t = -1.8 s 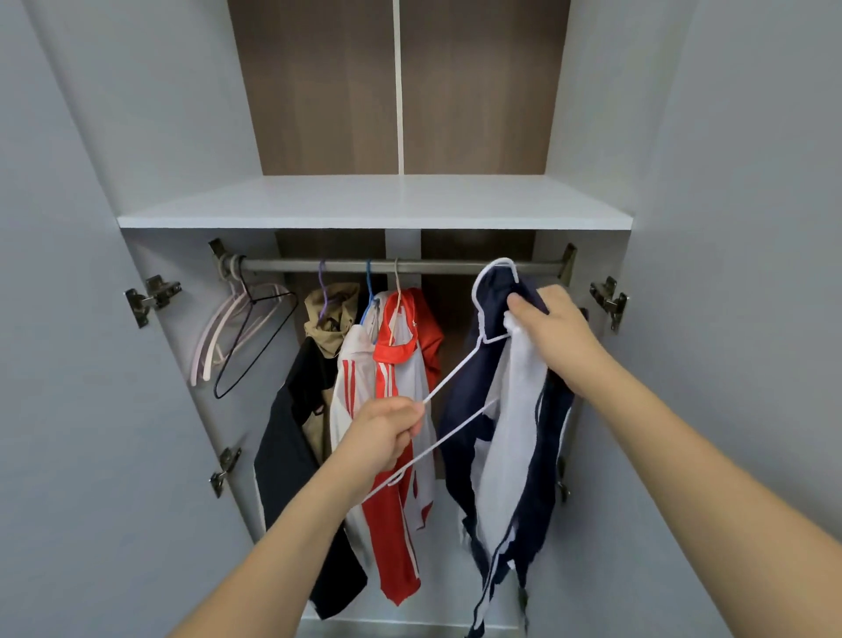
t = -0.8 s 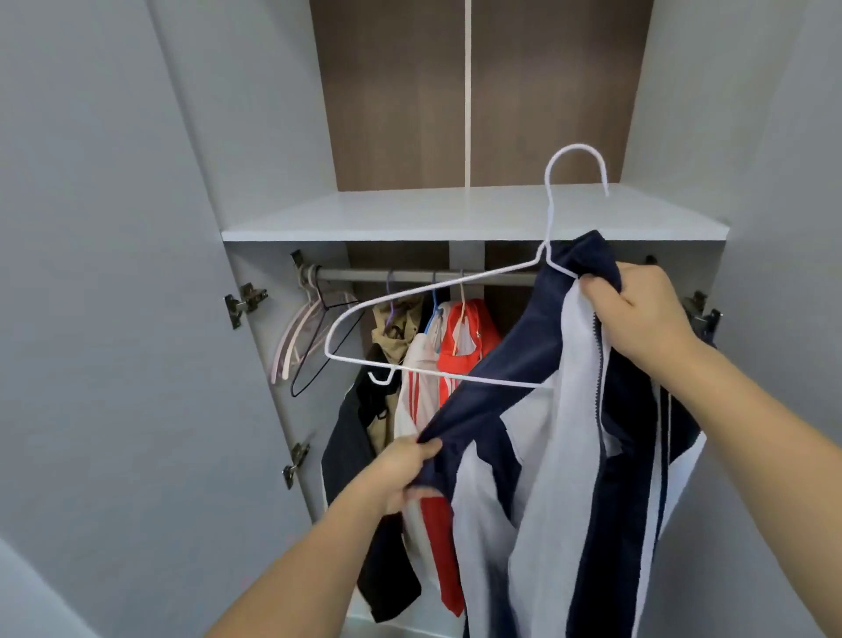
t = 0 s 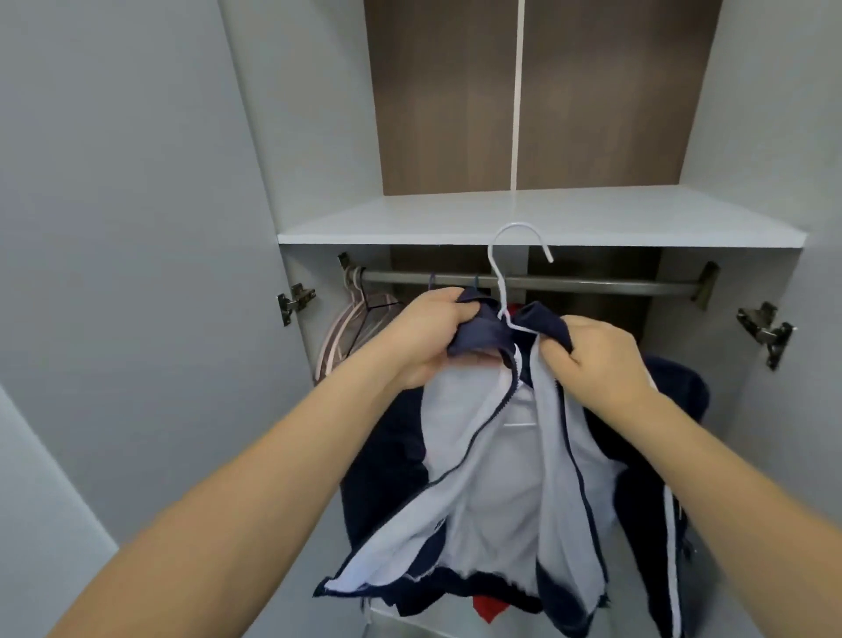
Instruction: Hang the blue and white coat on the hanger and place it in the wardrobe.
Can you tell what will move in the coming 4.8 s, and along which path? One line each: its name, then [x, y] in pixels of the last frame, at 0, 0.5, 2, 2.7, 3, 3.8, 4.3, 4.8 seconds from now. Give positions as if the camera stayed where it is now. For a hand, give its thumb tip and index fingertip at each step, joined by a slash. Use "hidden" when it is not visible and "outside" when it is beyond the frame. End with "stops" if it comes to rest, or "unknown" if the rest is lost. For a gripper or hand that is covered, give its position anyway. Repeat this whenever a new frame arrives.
navy blue and white zip coat: [507, 454] [518, 464] [493, 398] [490, 474] [491, 481] [485, 499] [493, 499] [495, 501]
left hand: [470, 310]/[486, 323] [481, 364]/[502, 349] [507, 541]/[503, 532] [516, 566]/[518, 563] [505, 556]/[507, 557] [496, 544]/[500, 540] [512, 549]/[517, 548] [524, 561]/[524, 553]
right hand: [549, 335]/[549, 343] [565, 328]/[570, 326] [558, 473]/[556, 472] [555, 555]/[540, 546] [544, 578]/[542, 562] [533, 590]/[534, 591] [538, 587]/[538, 583] [541, 573]/[539, 577]

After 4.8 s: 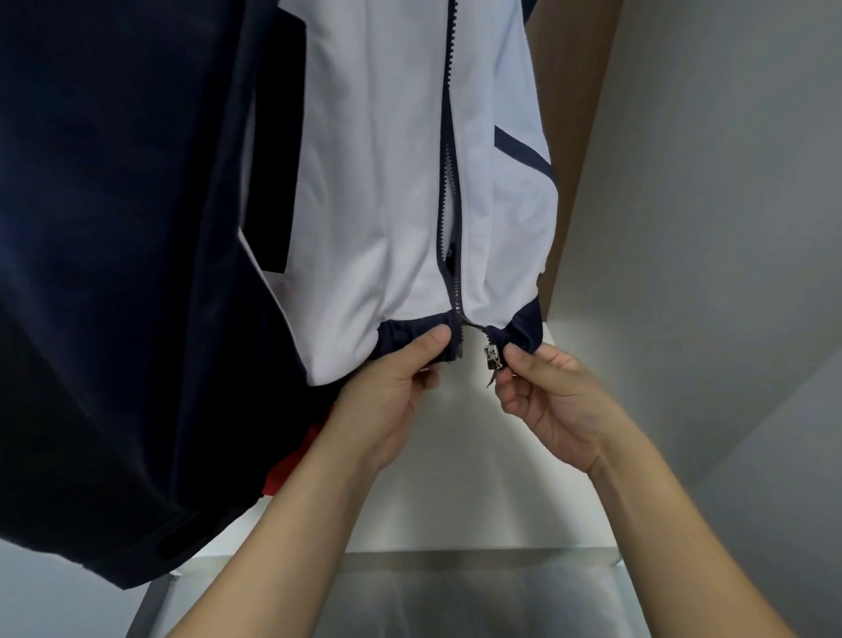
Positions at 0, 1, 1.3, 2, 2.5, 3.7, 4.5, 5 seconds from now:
navy blue and white zip coat: [349, 184] [345, 171] [352, 179] [360, 183] [373, 151] outside outside hidden
left hand: [455, 333]/[451, 322] [456, 332]/[447, 353] [449, 344]/[441, 384] [483, 383]/[483, 386] [467, 351]/[456, 371] [479, 280]/[472, 288] [493, 65]/[504, 71] outside
right hand: [502, 352]/[500, 358] [491, 339]/[483, 351] [488, 342]/[481, 349] [508, 340]/[489, 335] [494, 333]/[480, 329] [490, 324]/[508, 314] [489, 277]/[502, 290] outside

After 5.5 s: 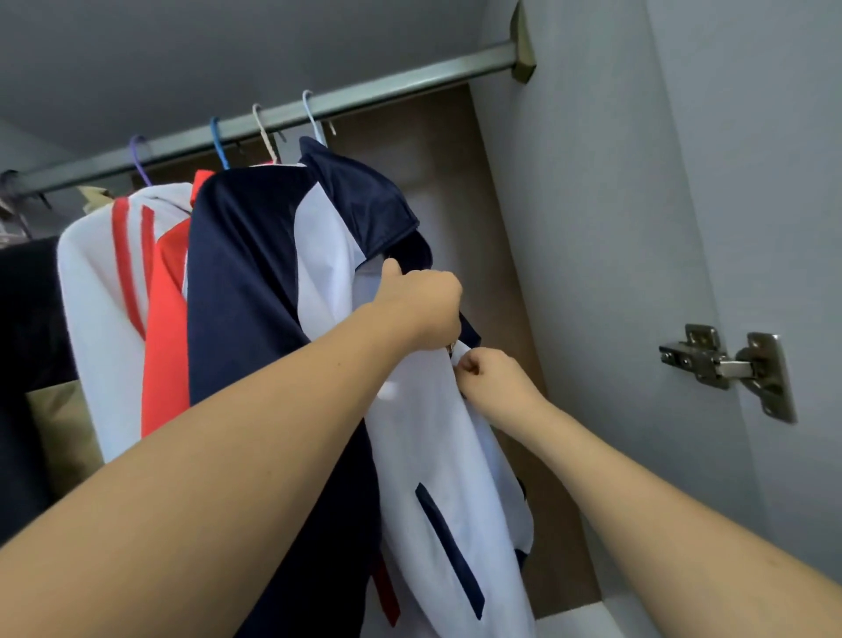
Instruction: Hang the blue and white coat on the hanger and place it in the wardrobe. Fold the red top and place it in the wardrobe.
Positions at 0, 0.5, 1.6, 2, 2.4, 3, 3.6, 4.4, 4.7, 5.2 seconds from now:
navy blue and white zip coat: [382, 408] [378, 411] [344, 326] [264, 126] [264, 126] [264, 126] [264, 126] hidden hidden hidden
left hand: [433, 307]/[439, 317] [423, 280]/[422, 288] [352, 181]/[347, 167] [386, 137]/[390, 129] outside outside unknown
right hand: [463, 372]/[471, 388] [461, 374]/[476, 378] [402, 296]/[410, 302] [416, 213]/[435, 184] [430, 4]/[458, 3] outside unknown

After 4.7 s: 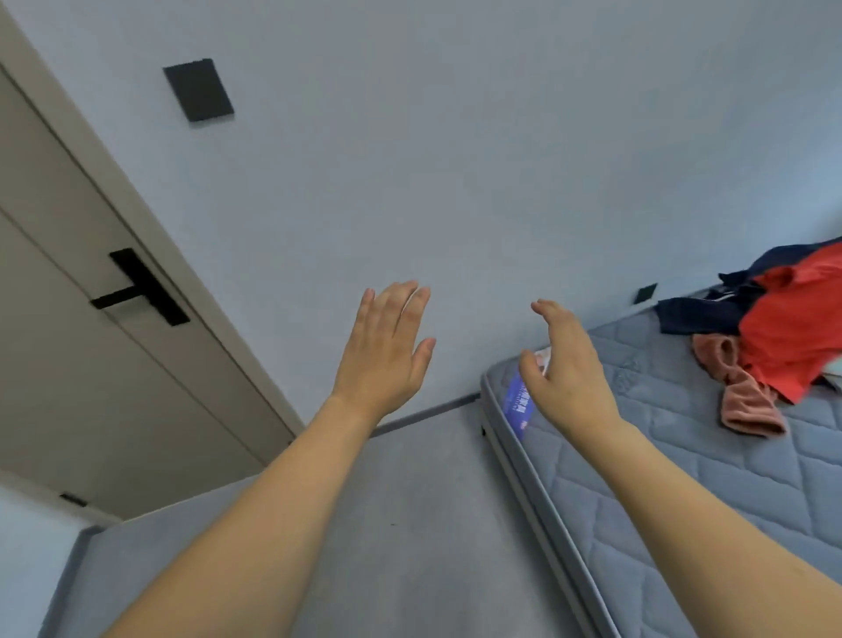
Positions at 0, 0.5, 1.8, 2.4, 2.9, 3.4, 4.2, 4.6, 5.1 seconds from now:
red polo shirt: [796, 316] [796, 316] [824, 326] [818, 325] [829, 458] [794, 547] [790, 551] [772, 513] [794, 529]
left hand: [425, 340]/[417, 294] [674, 283]/[683, 249] [740, 368]/[754, 368] [744, 354]/[759, 357] [771, 508]/[775, 517] [743, 578]/[729, 583] [736, 461]/[719, 435] [694, 418]/[699, 419] [821, 497]/[826, 451]
right hand: [529, 352]/[535, 306] [781, 344]/[787, 328] [791, 393]/[804, 395] [817, 396]/[804, 403] outside outside [802, 548]/[828, 522] [769, 511]/[767, 487] outside

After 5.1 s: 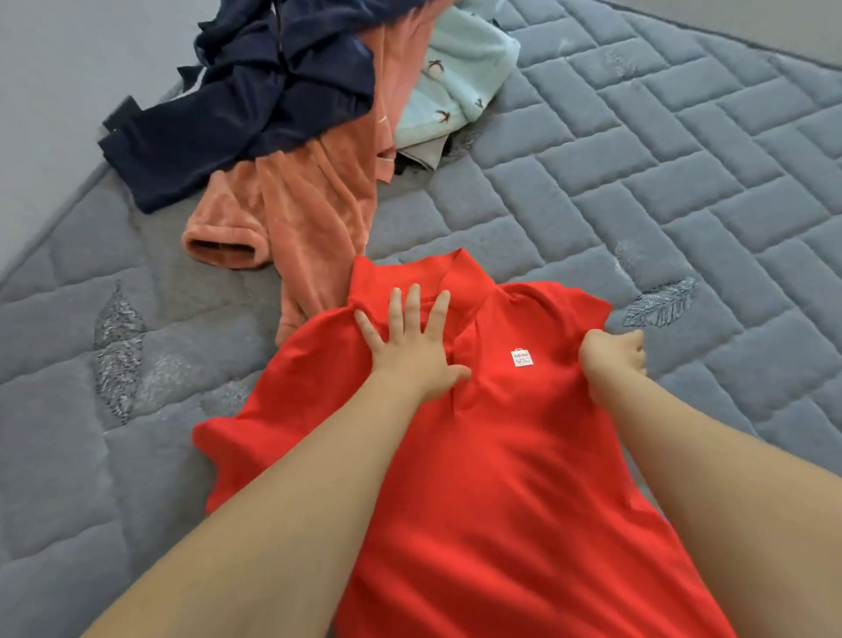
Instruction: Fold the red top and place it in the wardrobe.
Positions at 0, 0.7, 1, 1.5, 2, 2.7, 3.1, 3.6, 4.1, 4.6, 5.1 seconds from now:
red polo shirt: [467, 467] [497, 465] [485, 445] [483, 415] [465, 412] [482, 441] [469, 469] [491, 499] [488, 489] [529, 440] [538, 425]
left hand: [468, 370]/[441, 290] [466, 284]/[455, 274] [427, 287]/[385, 252] [416, 259]/[414, 243] [403, 305]/[395, 277] [412, 327]/[421, 313] [314, 409]/[296, 369] [224, 453]/[215, 452] [420, 358]/[437, 342] [593, 310]/[603, 283] [584, 307]/[596, 303]
right hand: [602, 348]/[631, 340] [618, 309]/[649, 301] [550, 298]/[586, 259] [526, 260]/[535, 249] [465, 273]/[465, 258] [519, 309]/[498, 304] [436, 375]/[439, 316] [275, 546]/[312, 492] [553, 397]/[565, 383] [620, 353]/[635, 360] [621, 358]/[627, 355]

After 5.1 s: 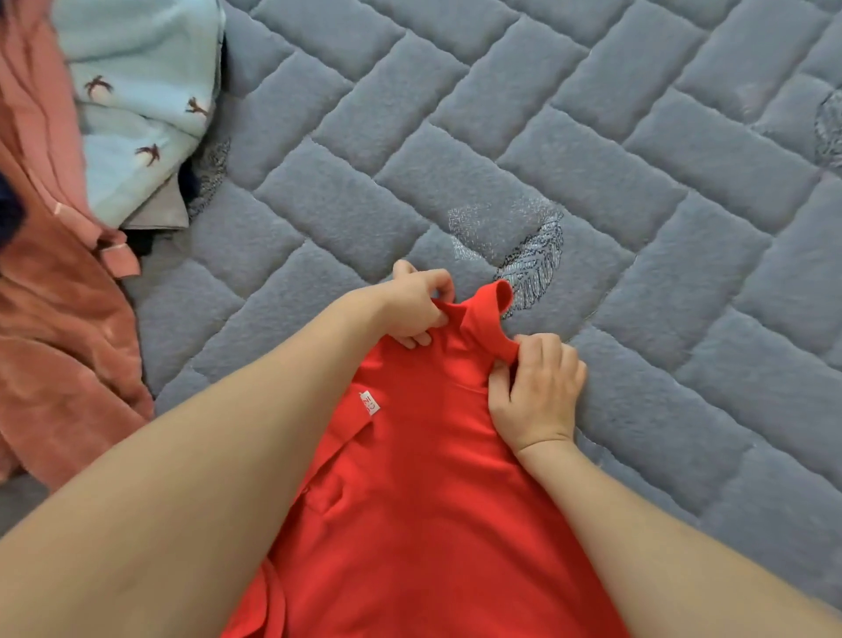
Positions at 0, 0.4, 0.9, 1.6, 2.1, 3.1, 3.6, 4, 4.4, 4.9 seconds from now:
red polo shirt: [428, 500] [427, 539] outside outside outside [321, 546] [295, 575] outside hidden outside
left hand: [441, 314]/[448, 309] [411, 357]/[424, 348] outside/[407, 613] outside outside [222, 571]/[182, 475] outside outside unknown
right hand: [500, 363]/[511, 348] [499, 368]/[503, 349] [578, 599]/[621, 516] outside [599, 592]/[587, 621] [278, 413]/[285, 362] [179, 567]/[171, 506] outside unknown

